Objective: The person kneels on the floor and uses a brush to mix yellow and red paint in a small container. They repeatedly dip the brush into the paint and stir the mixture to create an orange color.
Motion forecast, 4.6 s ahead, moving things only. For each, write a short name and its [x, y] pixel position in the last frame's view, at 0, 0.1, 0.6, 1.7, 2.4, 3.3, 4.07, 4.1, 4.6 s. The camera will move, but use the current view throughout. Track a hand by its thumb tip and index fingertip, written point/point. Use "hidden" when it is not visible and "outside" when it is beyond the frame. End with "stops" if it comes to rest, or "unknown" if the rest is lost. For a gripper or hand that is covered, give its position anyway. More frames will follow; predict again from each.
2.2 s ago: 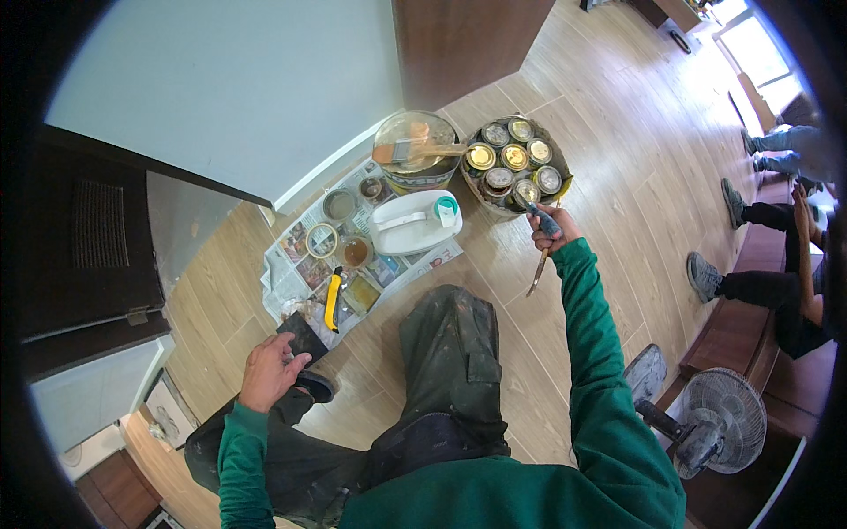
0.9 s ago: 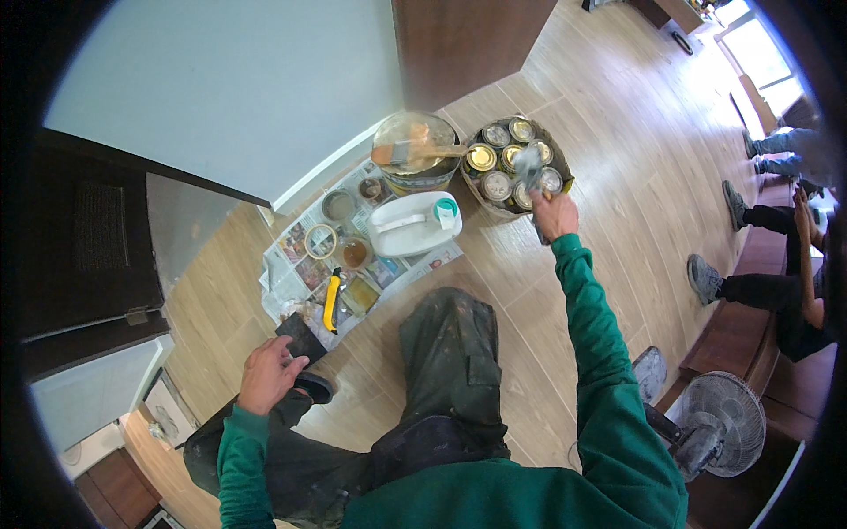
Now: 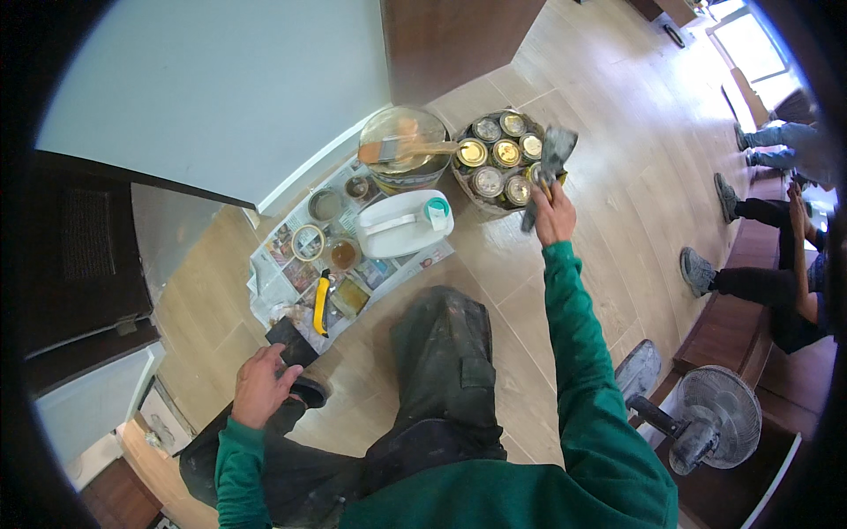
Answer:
putty knife with blue-grey handle: [545, 179] [542, 206] [539, 223] [516, 227] [500, 224] [502, 215] [478, 190] stops
thin wooden paintbrush: [548, 201] [551, 223] [542, 261] [511, 265] [497, 262] [511, 228] [498, 211] [497, 213] [545, 197]
right hand: [530, 190]/[541, 195] [536, 213]/[539, 221] [539, 217]/[530, 230] [511, 218]/[503, 229] [508, 221]/[493, 224] [499, 217]/[498, 237] [483, 199]/[492, 202] [483, 200]/[491, 204] [515, 188]/[525, 171]

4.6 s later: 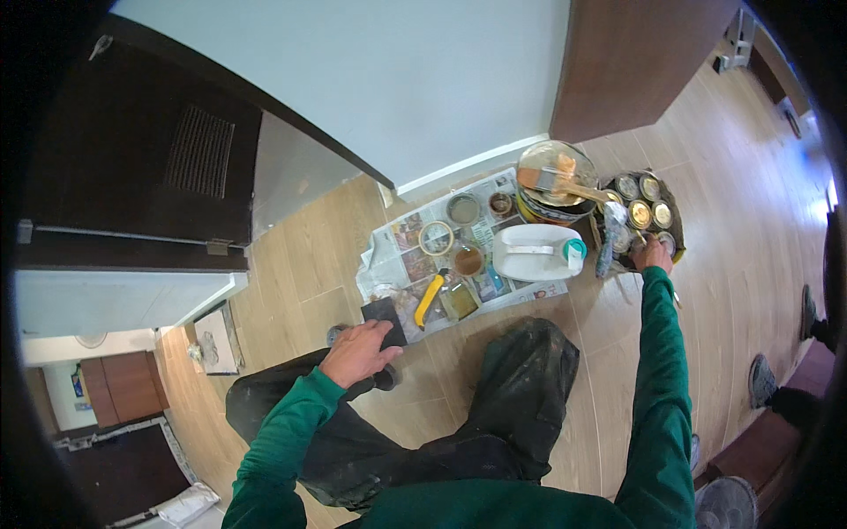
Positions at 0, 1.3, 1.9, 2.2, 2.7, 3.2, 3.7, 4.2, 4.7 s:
thin wooden paintbrush: [658, 266] [677, 262] [690, 272] [698, 274] [685, 274] [661, 264] [659, 265] [666, 282] [676, 294]
flat black rectangular sheet: [384, 324] [402, 314] stops
square clear plastic mixing container: [458, 300] [458, 300] [459, 301] [454, 305] [435, 328] [434, 343] [431, 339] [427, 329] [443, 313]
round paint tin lid with ochre underside: [641, 246] [660, 244] [671, 248] stops
left hand: [398, 353]/[387, 326] [458, 330]/[437, 287] [454, 327]/[439, 288] [447, 330]/[433, 292] [411, 353]/[402, 298] [413, 369]/[400, 313] [410, 365]/[398, 310] [410, 354]/[392, 296] [430, 335]/[413, 254]
right hand: [635, 249]/[647, 235] [661, 250]/[673, 244] [676, 259]/[681, 249] [691, 268]/[691, 260] [695, 268]/[686, 269] [656, 253]/[655, 254] [656, 250]/[654, 255] [679, 284]/[672, 282] [701, 315]/[689, 314]

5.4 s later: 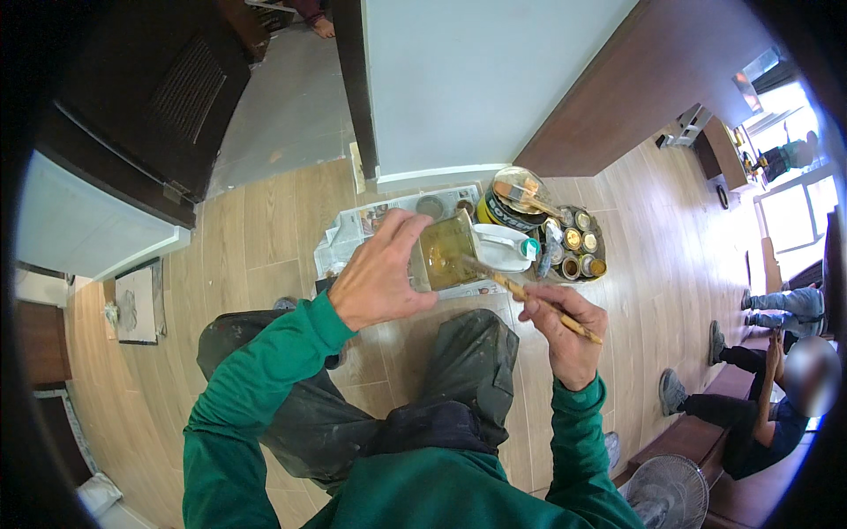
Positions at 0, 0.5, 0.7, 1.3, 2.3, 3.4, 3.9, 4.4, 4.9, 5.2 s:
thin wooden paintbrush: [529, 298] [535, 298] [532, 306] [522, 307] [520, 282] [525, 295] [522, 285] [539, 284] [536, 312] [529, 320]
square clear plastic mixing container: [446, 253] [445, 253] [447, 254] [447, 255] [445, 256] [446, 261] [444, 263] [449, 269] [445, 258] [439, 245]
left hand: [431, 294]/[429, 219] [429, 296]/[429, 220] [429, 295]/[430, 219] [432, 297]/[430, 222] [431, 298]/[429, 225] [429, 303]/[430, 230] [428, 304]/[431, 233] [432, 308]/[435, 237] [431, 296]/[430, 226] [430, 286]/[422, 213]
right hand: [525, 308]/[523, 292] [522, 301]/[519, 288] [513, 307]/[510, 291] [512, 299]/[509, 283] [519, 295]/[516, 288] [517, 296]/[512, 289] [515, 287]/[510, 285] [524, 296]/[520, 281] [529, 323]/[528, 304] [529, 332]/[525, 309]

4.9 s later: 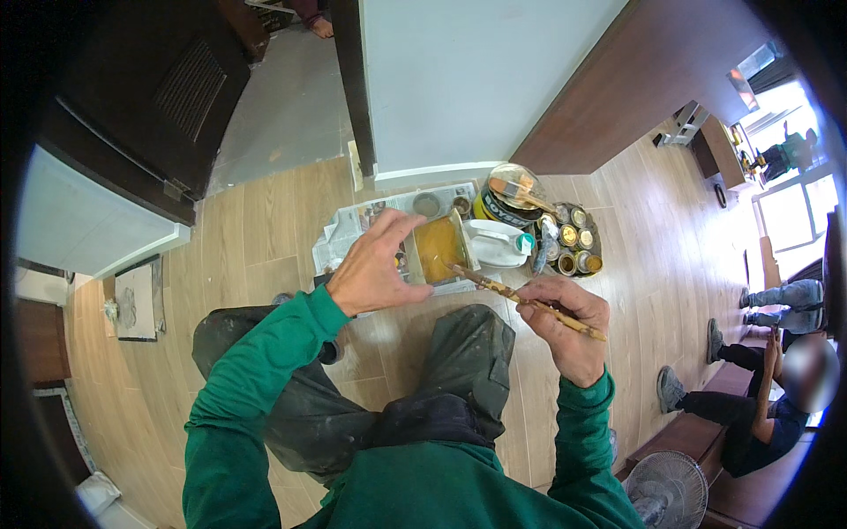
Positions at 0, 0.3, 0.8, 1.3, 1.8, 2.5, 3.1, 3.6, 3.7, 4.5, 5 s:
thin wooden paintbrush: [528, 302] [521, 310] [529, 291] [529, 298] [604, 331] [602, 300] [594, 276] [581, 291] [582, 292] [584, 290] [481, 292]
square clear plastic mixing container: [439, 250] [433, 237] [433, 233] [434, 230] [419, 248] [391, 258] [395, 254] [398, 255] [399, 255] [408, 242] [407, 218]
round paint tin lid with ochre underside: [593, 263] [593, 263] [593, 263] [593, 263] [593, 263] [590, 270] [583, 262] [566, 264] stops
left hand: [426, 288]/[424, 219] [424, 277]/[417, 206] [423, 273]/[414, 202] [425, 269]/[415, 201] [406, 283]/[402, 217] [377, 291]/[378, 228] [382, 288]/[384, 226] [385, 289]/[385, 226] [385, 290]/[387, 226] [398, 278]/[393, 215] [397, 256]/[383, 193]
right hand: [521, 312]/[520, 293] [521, 322]/[517, 298] [542, 297]/[531, 285] [550, 303]/[533, 293] [630, 306]/[604, 309] [601, 272]/[598, 277] [582, 265]/[586, 266] [565, 273]/[569, 268] [565, 272]/[570, 268] [561, 266]/[570, 264] [446, 285]/[449, 271]

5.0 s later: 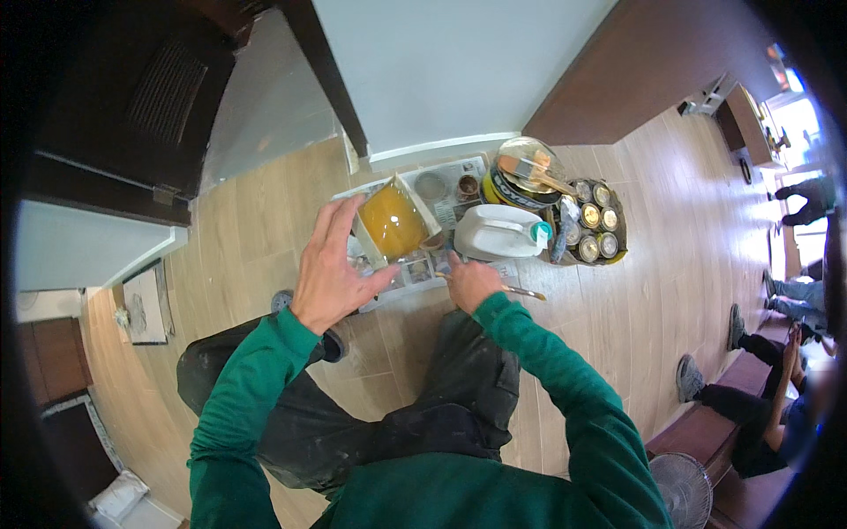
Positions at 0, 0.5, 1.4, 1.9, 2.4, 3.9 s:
thin wooden paintbrush: [492, 284] [462, 266] [567, 188] [551, 154] [543, 144] [557, 152]
square clear plastic mixing container: [393, 221] [332, 205] [403, 200] [417, 203] [421, 204] [414, 199]
clear plastic cup of brown liquid: [434, 238] [426, 236] [463, 207] [450, 200] [450, 196] [456, 189]
left hand: [385, 265]/[360, 193] [337, 247]/[299, 183] [403, 244]/[372, 174] [421, 250]/[387, 176] [425, 254]/[390, 176] [418, 248]/[383, 174]
right hand: [453, 278]/[457, 260] [428, 251]/[432, 252] [494, 243]/[500, 223] [489, 229]/[498, 215] [482, 216]/[493, 211] [492, 233]/[493, 202]

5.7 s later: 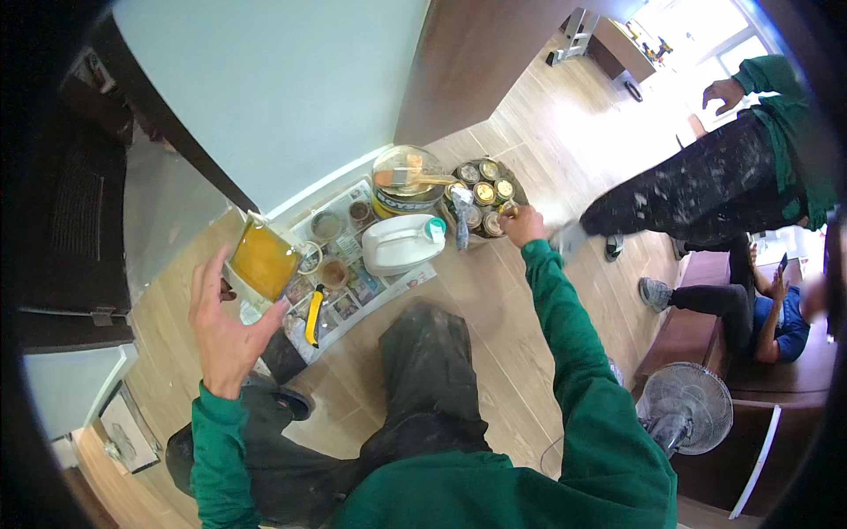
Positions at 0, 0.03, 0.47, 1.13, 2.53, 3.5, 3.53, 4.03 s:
thin wooden paintbrush: [525, 222] [525, 219] [506, 191] [516, 195] [544, 221] [532, 193] [532, 193] [548, 200]
square clear plastic mixing container: [263, 261] [265, 260] [272, 263] [286, 259] [294, 263] [298, 272] [298, 273] [313, 268]
round gold paint tin lid with red underside: [484, 193] [484, 193] [484, 193] [484, 190] [511, 191] stops
left hand: [272, 303]/[227, 244] [275, 305]/[230, 246] [279, 306]/[238, 245] [289, 302]/[254, 235] [295, 307]/[262, 241] [299, 314]/[265, 251] [299, 314]/[265, 252] [331, 316]/[283, 255]
right hand: [494, 216]/[499, 213] [500, 214]/[506, 211] [481, 200]/[493, 187] [485, 200]/[490, 188] [528, 196]/[527, 199] [549, 181]/[537, 190] [548, 180]/[537, 190] [553, 207]/[557, 203]

